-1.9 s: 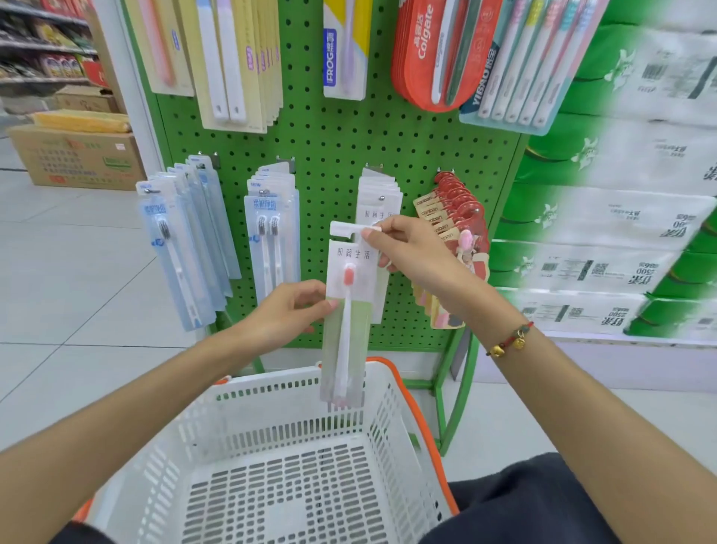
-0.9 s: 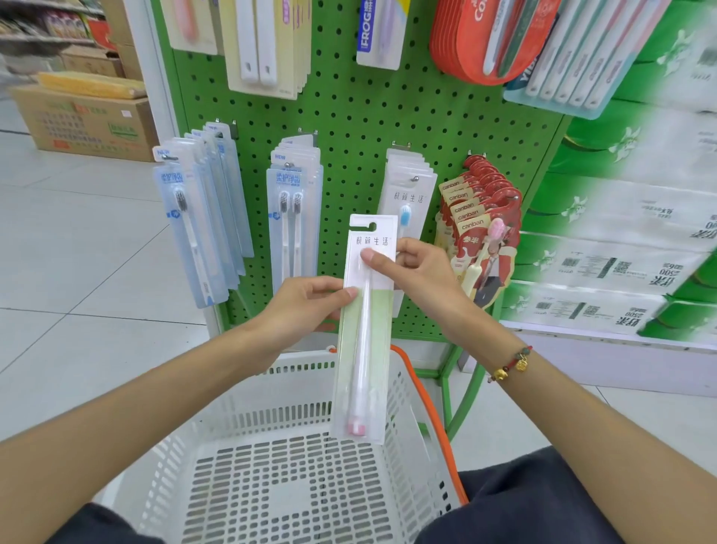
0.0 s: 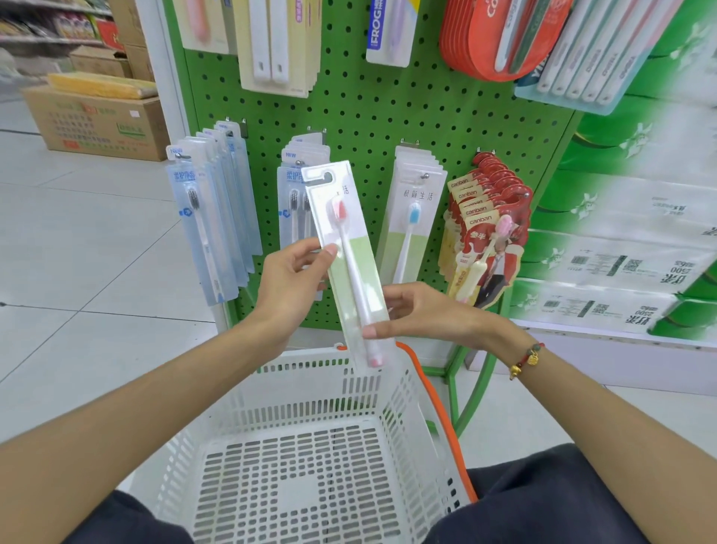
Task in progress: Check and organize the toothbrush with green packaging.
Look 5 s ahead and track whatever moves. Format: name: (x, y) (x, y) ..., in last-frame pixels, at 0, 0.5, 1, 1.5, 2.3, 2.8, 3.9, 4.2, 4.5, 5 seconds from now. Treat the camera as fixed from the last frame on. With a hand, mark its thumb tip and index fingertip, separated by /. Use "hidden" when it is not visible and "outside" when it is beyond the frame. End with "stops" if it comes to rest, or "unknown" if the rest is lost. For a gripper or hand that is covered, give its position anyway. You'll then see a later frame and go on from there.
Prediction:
pink toothbrush in white and green pack: (352, 267) (346, 260) (350, 255) (357, 262) (382, 302) (366, 275) (374, 288) (396, 278) (441, 265) (460, 234)
left hand: (333, 242)/(338, 240) (328, 240)/(323, 234) (350, 247)/(337, 244) (352, 251)/(359, 249) (369, 291)/(385, 285) (351, 266)/(367, 253) (395, 298)/(376, 260) (419, 292)/(394, 248) (472, 286)/(433, 243) (390, 162)/(391, 155)
right hand: (365, 333)/(352, 313) (365, 351)/(356, 322) (362, 334)/(352, 267) (359, 323)/(360, 258) (402, 233)/(401, 235) (373, 281)/(378, 272) (370, 363)/(358, 300) (438, 229)/(425, 215) (471, 208)/(480, 208) (493, 170)/(507, 142)

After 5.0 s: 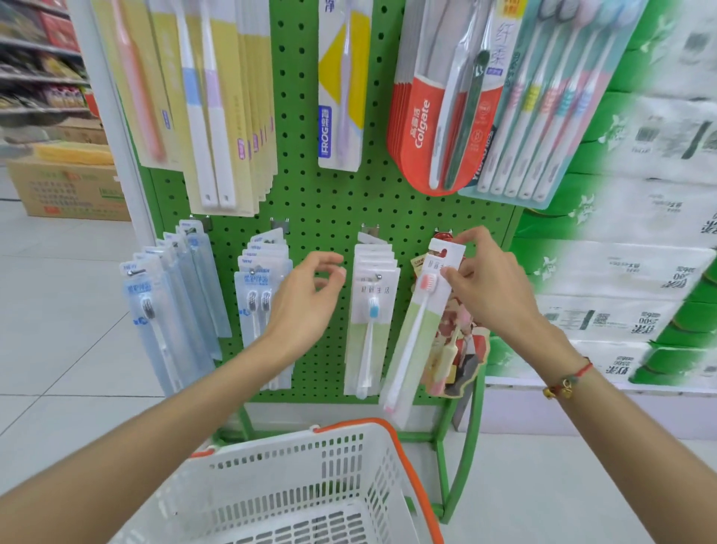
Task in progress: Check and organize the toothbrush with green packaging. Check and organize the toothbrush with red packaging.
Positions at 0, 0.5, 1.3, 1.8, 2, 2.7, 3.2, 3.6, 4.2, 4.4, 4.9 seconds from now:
pink toothbrush in white and green pack: (419, 325) (404, 302) (369, 239) (371, 236) (372, 236) hidden hidden hidden hidden hidden hidden
toothbrush in red Canban pack: (458, 348) (458, 348) (458, 348) (458, 348) (458, 348) (458, 348) (467, 338) (470, 347) (382, 445) (370, 444) (356, 419)
left hand: (343, 265)/(345, 256) (355, 231)/(367, 223) (364, 235)/(365, 239) (363, 233)/(366, 236) (356, 228)/(360, 226) (450, 307)/(458, 286) (445, 305)/(455, 297) (460, 314)/(463, 307) (354, 391)/(361, 383) (343, 389)/(351, 377) (317, 373)/(322, 362)
right hand: (445, 263)/(455, 237) (409, 243)/(411, 220) (376, 233)/(372, 233) (377, 235)/(375, 235) (389, 229)/(383, 231) (489, 286)/(490, 280) (486, 294)/(482, 292) (497, 307)/(494, 305) (367, 368)/(370, 370) (354, 380)/(353, 367) (363, 437)/(360, 393)

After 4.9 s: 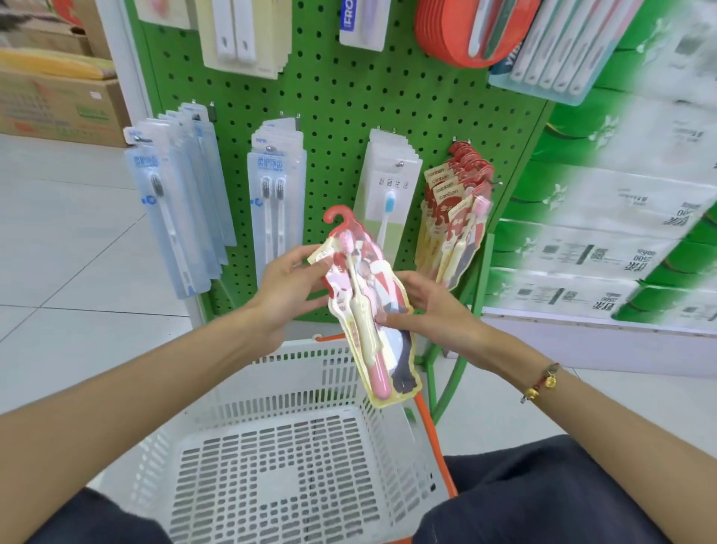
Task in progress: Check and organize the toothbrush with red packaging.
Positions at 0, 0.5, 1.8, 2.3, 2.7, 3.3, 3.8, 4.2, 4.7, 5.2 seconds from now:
toothbrush in red Canban pack: (367, 308) (344, 287) (378, 346) (371, 330) (383, 327) (360, 264) (376, 303) (390, 306) (452, 295) (492, 281)
left hand: (332, 260)/(337, 252) (302, 244)/(304, 238) (364, 328)/(387, 327) (358, 301)/(376, 293) (364, 300)/(379, 294) (330, 255)/(339, 244) (368, 291)/(391, 269) (407, 316)/(385, 259) (429, 277)/(440, 283) (464, 279)/(468, 279)
right hand: (376, 319)/(374, 282) (382, 351)/(377, 309) (384, 293)/(399, 281) (398, 272)/(407, 285) (405, 265)/(405, 279) (397, 314)/(400, 308) (387, 259)/(399, 254) (398, 263)/(405, 243) (486, 216)/(427, 219) (518, 233)/(515, 217)

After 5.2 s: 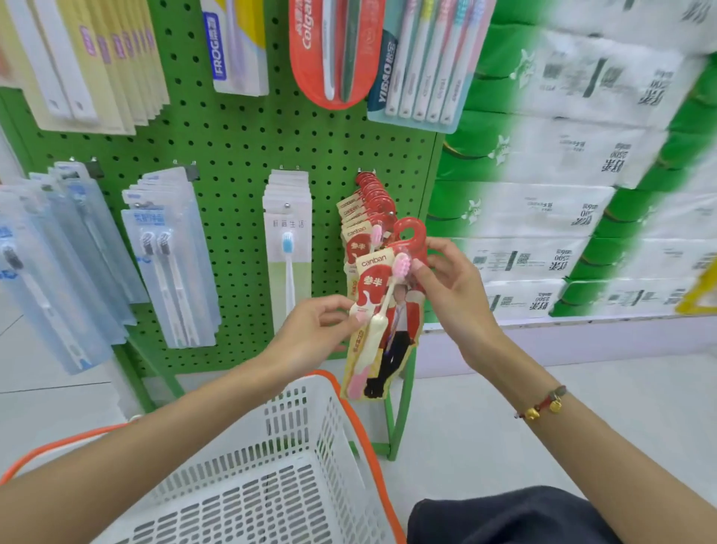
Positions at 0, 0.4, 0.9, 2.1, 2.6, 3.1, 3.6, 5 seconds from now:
toothbrush in red Canban pack: (385, 314) (389, 276) (380, 268) (370, 267) stops
toothbrush in red Canban pack: hidden hidden hidden (424, 263) (464, 292) (333, 369) (283, 382) (251, 319)
left hand: (367, 313)/(373, 311) (379, 269)/(368, 214) (375, 201)/(379, 182) (378, 205)/(388, 198) (349, 220)/(372, 190) (272, 308)/(292, 316) (272, 351)/(282, 349) (222, 305)/(232, 297)
right hand: (412, 259)/(407, 244) (402, 228)/(398, 206) (403, 219)/(388, 212) (436, 194)/(435, 199) (475, 199)/(474, 206) (361, 260)/(359, 270) (286, 280)/(307, 278) (285, 377)/(306, 366)

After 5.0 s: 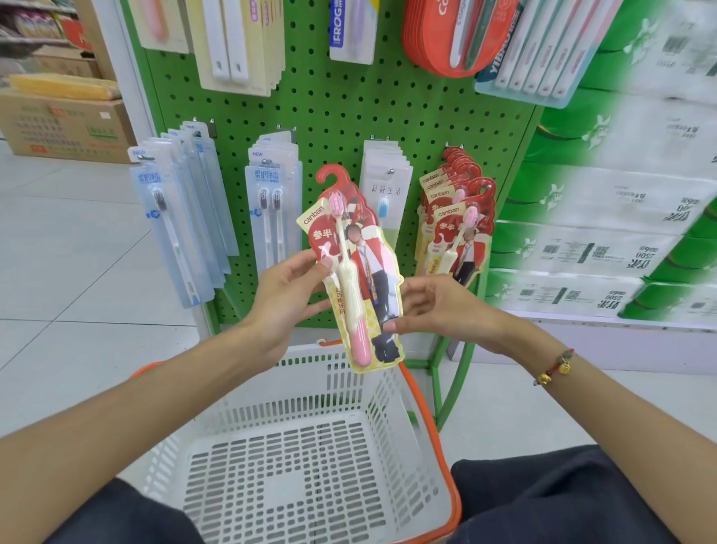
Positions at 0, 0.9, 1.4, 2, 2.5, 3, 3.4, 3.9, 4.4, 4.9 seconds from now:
toothbrush in red Canban pack: (356, 273) (376, 298) (358, 288) (381, 313) (379, 322) (357, 275) (341, 265) (339, 276) (360, 307) (479, 277)
left hand: (330, 258)/(340, 252) (356, 283)/(367, 272) (360, 258)/(381, 256) (361, 274)/(391, 292) (367, 313)/(381, 296) (339, 273)/(348, 254) (327, 264)/(334, 247) (323, 250)/(332, 252) (365, 290)/(347, 260) (470, 235)/(428, 200)
right hand: (381, 328)/(405, 319) (392, 289)/(397, 306) (340, 312)/(354, 302) (388, 262)/(390, 254) (403, 252)/(401, 249) (368, 307)/(375, 285) (349, 326)/(375, 241) (367, 335)/(347, 283) (383, 268)/(373, 255) (527, 203)/(534, 187)

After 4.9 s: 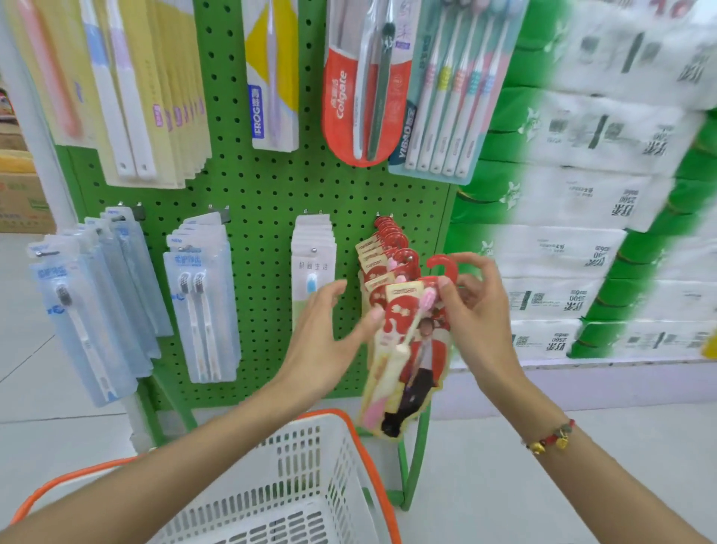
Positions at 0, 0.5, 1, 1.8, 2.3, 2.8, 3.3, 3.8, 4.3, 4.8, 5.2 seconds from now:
toothbrush in red Canban pack: (407, 350) (481, 287) (425, 303) hidden hidden hidden hidden hidden hidden hidden hidden
toothbrush in red Canban pack: hidden hidden hidden hidden (427, 285) (462, 293) (392, 387) (334, 420) (344, 422) (325, 373) (316, 365)
left hand: (387, 313)/(352, 275) (404, 248)/(404, 243) (404, 248)/(409, 250) (402, 240)/(405, 238) (402, 238)/(405, 237) (359, 255)/(374, 233) (347, 358)/(339, 331) (314, 368)/(320, 372) (319, 375)/(328, 377) (296, 357)/(299, 349) (283, 348)/(284, 340)
right hand: (441, 275)/(445, 260) (452, 236)/(444, 220) (406, 251)/(394, 235) (402, 244)/(400, 241) (421, 247)/(423, 247) (466, 233)/(464, 230) (408, 280)/(402, 276) (347, 307)/(352, 300) (330, 345)/(347, 290) (322, 406)/(323, 386) (332, 416)/(331, 394)

